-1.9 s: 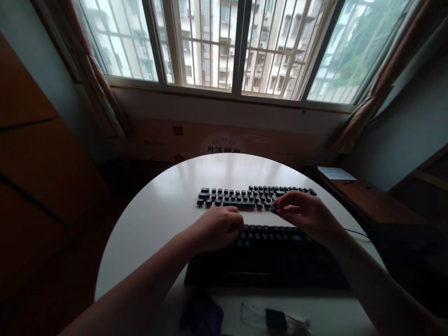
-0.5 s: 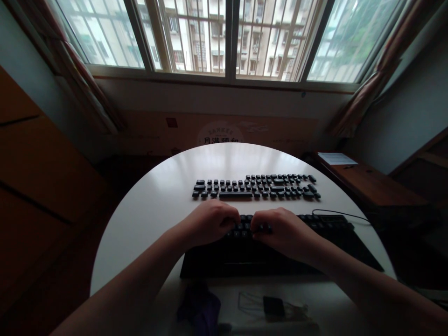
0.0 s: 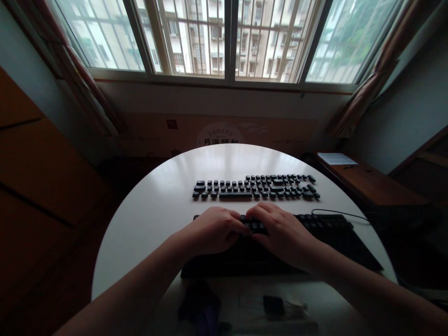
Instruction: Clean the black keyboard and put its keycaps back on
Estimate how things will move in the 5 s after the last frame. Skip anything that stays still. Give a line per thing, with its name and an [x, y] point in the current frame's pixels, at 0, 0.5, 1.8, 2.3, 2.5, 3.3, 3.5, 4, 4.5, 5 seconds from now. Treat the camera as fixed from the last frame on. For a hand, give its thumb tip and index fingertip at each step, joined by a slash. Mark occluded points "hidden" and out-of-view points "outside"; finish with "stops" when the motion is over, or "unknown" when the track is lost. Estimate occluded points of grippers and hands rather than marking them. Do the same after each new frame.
black keycap: hidden hidden [267, 195] [261, 230] [260, 232] [260, 235] [260, 235] hidden hidden hidden
left hand: [234, 233]/[253, 240] [240, 231]/[252, 240] [232, 223]/[246, 231] [230, 212]/[245, 218] [231, 214]/[245, 219] [239, 224]/[250, 231] [245, 229]/[258, 235] [247, 231]/[260, 237] [245, 231]/[257, 237] [236, 223]/[247, 230]
right hand: [257, 233]/[247, 224] [260, 185]/[256, 184] [269, 193]/[264, 190] [264, 234]/[260, 231] [262, 238]/[264, 239] [263, 243]/[264, 244] [266, 243]/[267, 245] [266, 227]/[269, 231] [264, 174]/[261, 174] [253, 176]/[250, 174]

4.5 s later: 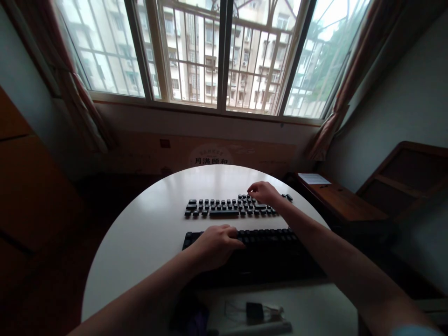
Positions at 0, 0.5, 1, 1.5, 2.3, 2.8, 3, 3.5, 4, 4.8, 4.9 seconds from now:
black keycap: hidden [240, 196] [239, 192] [253, 242] [251, 244] [252, 244] [252, 248] hidden hidden hidden hidden
left hand: [234, 246]/[244, 250] [226, 239]/[236, 245] [218, 230]/[231, 232] [217, 227]/[226, 228] [216, 229]/[226, 230] [217, 230]/[226, 231] [217, 231]/[227, 231] [220, 230]/[229, 232] [224, 233]/[234, 231] [224, 238]/[233, 234] [224, 238]/[233, 234]
right hand: [250, 194]/[248, 194] [242, 196]/[239, 194] [241, 193]/[240, 191] [258, 248]/[254, 249] [256, 248]/[252, 246] [253, 248]/[256, 254] [254, 256]/[261, 260] [267, 247]/[254, 249] [262, 233]/[253, 234] [245, 195]/[242, 194] [244, 194]/[241, 194]

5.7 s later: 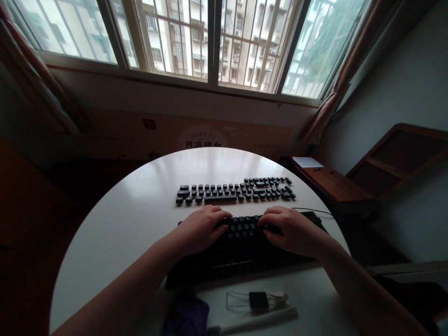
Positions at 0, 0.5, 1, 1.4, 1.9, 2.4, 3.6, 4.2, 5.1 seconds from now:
black keycap: [246, 180] [246, 180] [246, 180] [246, 180] [246, 180] [250, 179] [259, 194] [266, 229] hidden
left hand: [226, 227]/[233, 219] [225, 228]/[233, 219] [225, 228]/[232, 219] [225, 227]/[233, 219] [251, 254]/[263, 234] [256, 262]/[261, 233] [248, 245]/[250, 213] [244, 238]/[245, 212] [244, 238]/[243, 213]
right hand: [266, 231]/[258, 228] [263, 235]/[259, 236] [262, 234]/[256, 235] [265, 240]/[258, 241] [276, 231]/[261, 234] [253, 176]/[250, 176] [259, 196]/[256, 194] [269, 233]/[262, 232] [268, 251]/[260, 230]

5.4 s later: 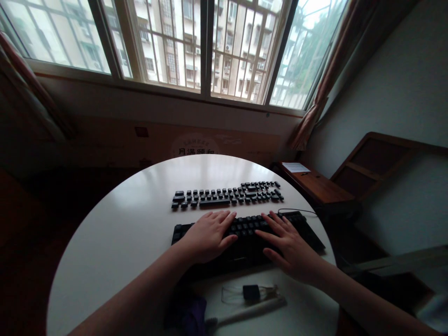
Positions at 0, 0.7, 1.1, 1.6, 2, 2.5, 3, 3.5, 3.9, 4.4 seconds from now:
black keycap: [243, 185] [243, 185] [243, 185] [239, 185] [247, 196] [263, 224] [260, 227] hidden hidden hidden
left hand: [239, 237]/[237, 214] [225, 228]/[228, 222] [218, 224]/[217, 226] stops
right hand: [265, 249]/[256, 231] [251, 183]/[247, 180] [243, 185]/[242, 181] [241, 184]/[239, 183] [251, 197]/[245, 196] [270, 228]/[261, 223] [270, 234]/[258, 225] [283, 232]/[263, 222] [280, 239]/[260, 234] [256, 179]/[251, 178]

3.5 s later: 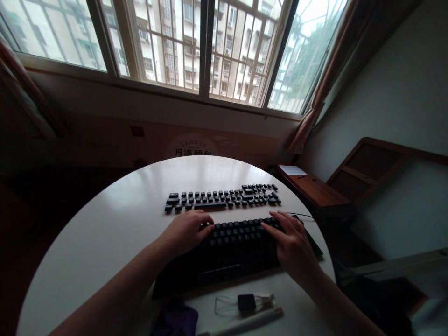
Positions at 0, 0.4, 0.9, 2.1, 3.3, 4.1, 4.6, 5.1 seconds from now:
right hand: [281, 237]/[260, 227] [277, 244]/[256, 239] [253, 182]/[248, 180] [272, 228]/[264, 223] [269, 237]/[260, 233] [267, 243]/[259, 226] [269, 194]/[263, 195] [250, 185]/[249, 183]

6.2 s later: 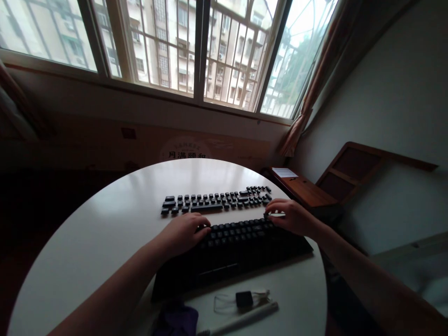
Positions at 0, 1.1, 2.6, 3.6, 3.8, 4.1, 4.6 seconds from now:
black keycap: [266, 216] [269, 227] hidden hidden hidden hidden hidden
black keycap: hidden hidden [247, 188] [277, 228] stops
right hand: [270, 216]/[265, 215] [273, 234]/[271, 236] [250, 190]/[246, 188] [282, 233]/[274, 228] [278, 232]/[272, 231] [277, 230]/[274, 233] [279, 233]/[272, 233]

